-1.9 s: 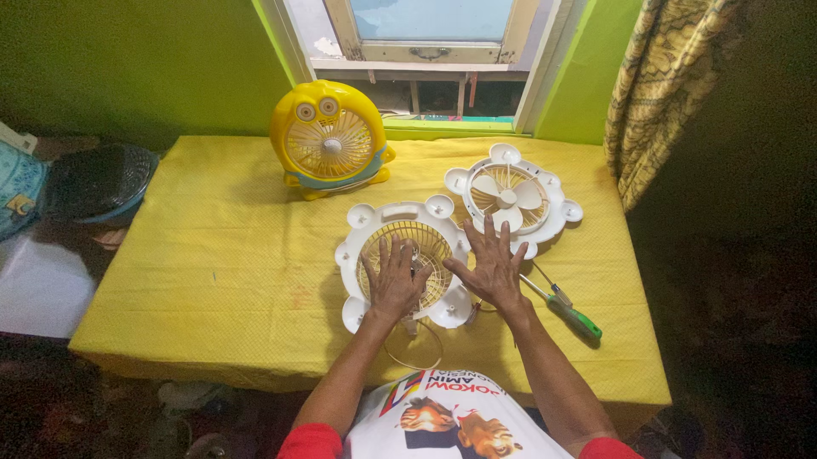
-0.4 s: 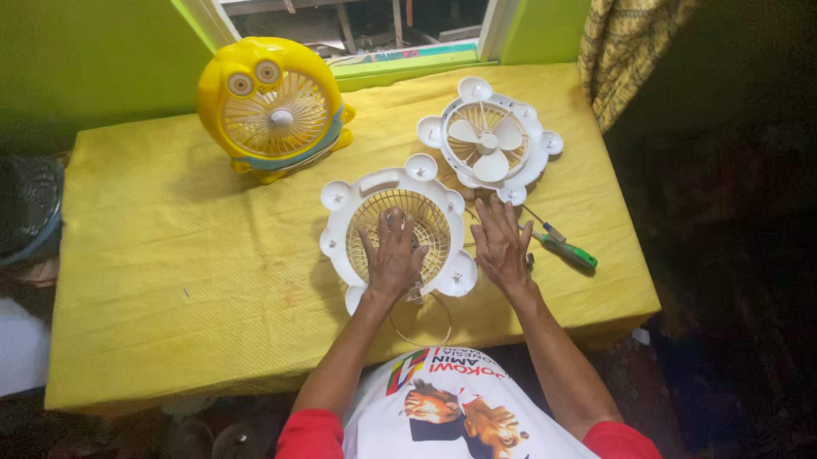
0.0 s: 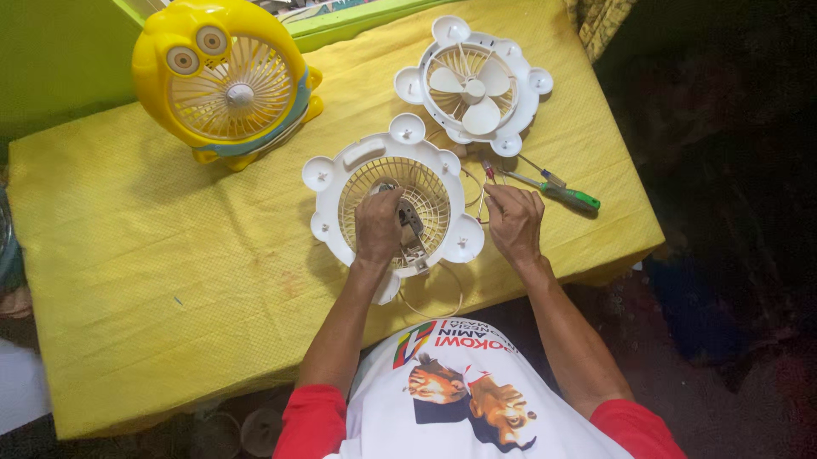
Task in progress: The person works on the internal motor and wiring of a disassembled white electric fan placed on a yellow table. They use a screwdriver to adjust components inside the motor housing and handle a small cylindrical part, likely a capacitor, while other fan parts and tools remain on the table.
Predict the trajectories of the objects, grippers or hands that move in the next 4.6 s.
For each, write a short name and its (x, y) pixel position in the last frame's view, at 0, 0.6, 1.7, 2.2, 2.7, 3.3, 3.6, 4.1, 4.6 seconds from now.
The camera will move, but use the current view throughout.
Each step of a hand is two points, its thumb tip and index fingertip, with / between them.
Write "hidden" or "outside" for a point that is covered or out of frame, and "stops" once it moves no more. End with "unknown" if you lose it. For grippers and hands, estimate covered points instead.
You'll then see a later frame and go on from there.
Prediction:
thin screwdriver with clear red handle: hidden (466, 212) (466, 212) (466, 212) (453, 231) (457, 238) (457, 237) (496, 236) (476, 201)
shiny metal motor bracket: (384, 189) (371, 203) stops
left hand: (393, 206)/(400, 191) (403, 219)/(403, 214) (477, 257)/(472, 234) (468, 259)/(466, 246) (469, 267)/(469, 251) (487, 260)/(478, 243) (476, 258)/(473, 246) (503, 246)/(497, 231) (498, 227)/(495, 211)
right hand: (488, 200)/(487, 187) (489, 218)/(490, 211) (483, 231)/(482, 222) (484, 239)/(479, 229) (492, 239)/(490, 234) (501, 234)/(491, 233) (505, 235)/(495, 231) (517, 239)/(511, 228) (521, 225)/(520, 209)

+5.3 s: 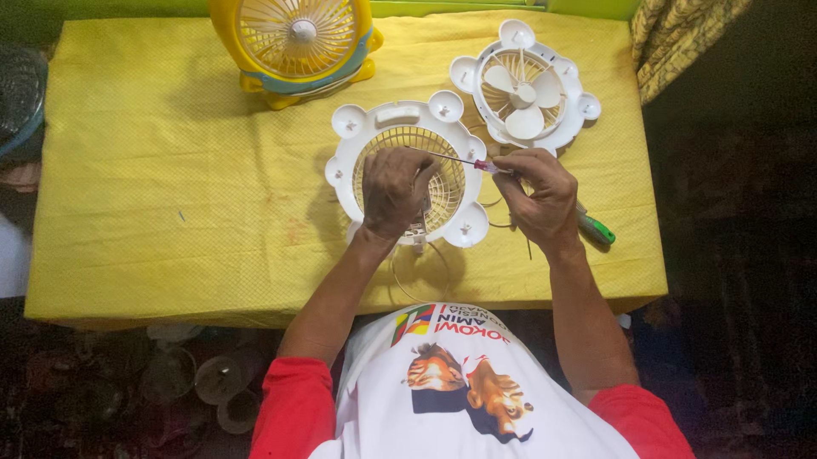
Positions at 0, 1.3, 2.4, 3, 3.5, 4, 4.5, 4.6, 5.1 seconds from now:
thin screwdriver with clear red handle: (470, 163) (444, 133) (442, 133) (434, 131) (431, 132) stops
left hand: (437, 166)/(431, 158) (395, 160)/(417, 127) (397, 163)/(415, 134) (401, 158)/(420, 145) (409, 155)/(425, 146) (413, 154)/(425, 143) (420, 151)/(425, 140) stops
right hand: (496, 176)/(497, 162) (450, 124)/(454, 104) (443, 126)/(447, 106) (433, 126)/(438, 100) (429, 126)/(433, 100) (427, 126)/(427, 98) stops

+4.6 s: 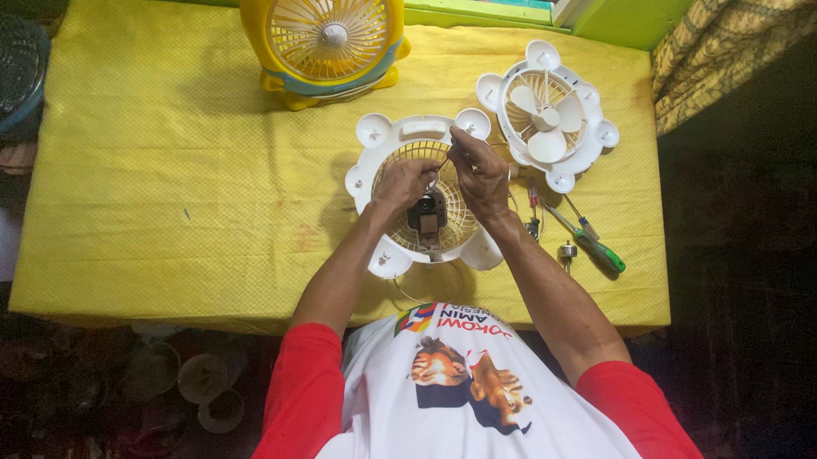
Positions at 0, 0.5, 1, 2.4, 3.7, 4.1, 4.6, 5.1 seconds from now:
left hand: (437, 175)/(439, 164) (440, 173)/(439, 169) (440, 174)/(440, 168) (422, 185)/(434, 153) stops

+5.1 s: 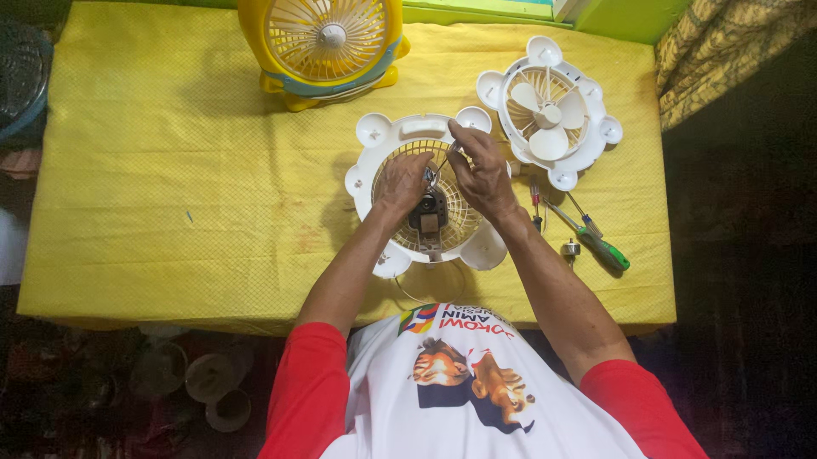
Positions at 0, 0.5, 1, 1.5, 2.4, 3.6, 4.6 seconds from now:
left hand: (424, 182)/(431, 154) (425, 183)/(431, 155) (425, 184)/(432, 156) (425, 184)/(431, 157) (426, 185)/(434, 158) (400, 179)/(416, 151) (400, 181)/(416, 155)

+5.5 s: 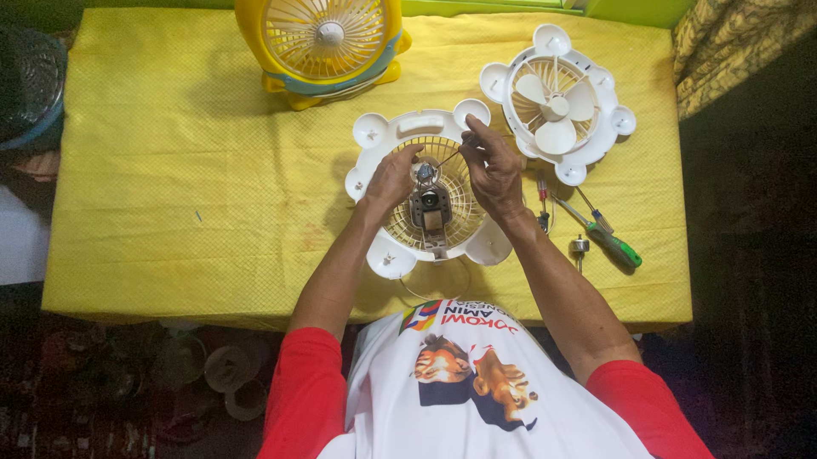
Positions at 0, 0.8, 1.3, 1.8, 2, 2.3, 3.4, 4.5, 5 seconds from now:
thin screwdriver with clear red handle: (460, 150) (433, 150) (430, 151) (425, 151) (424, 149) stops
right hand: (463, 148)/(468, 119) (436, 152)/(437, 123) (433, 152)/(432, 124) (428, 150)/(422, 119) (428, 151)/(424, 120) (428, 154)/(423, 124) (425, 149)/(418, 124) stops

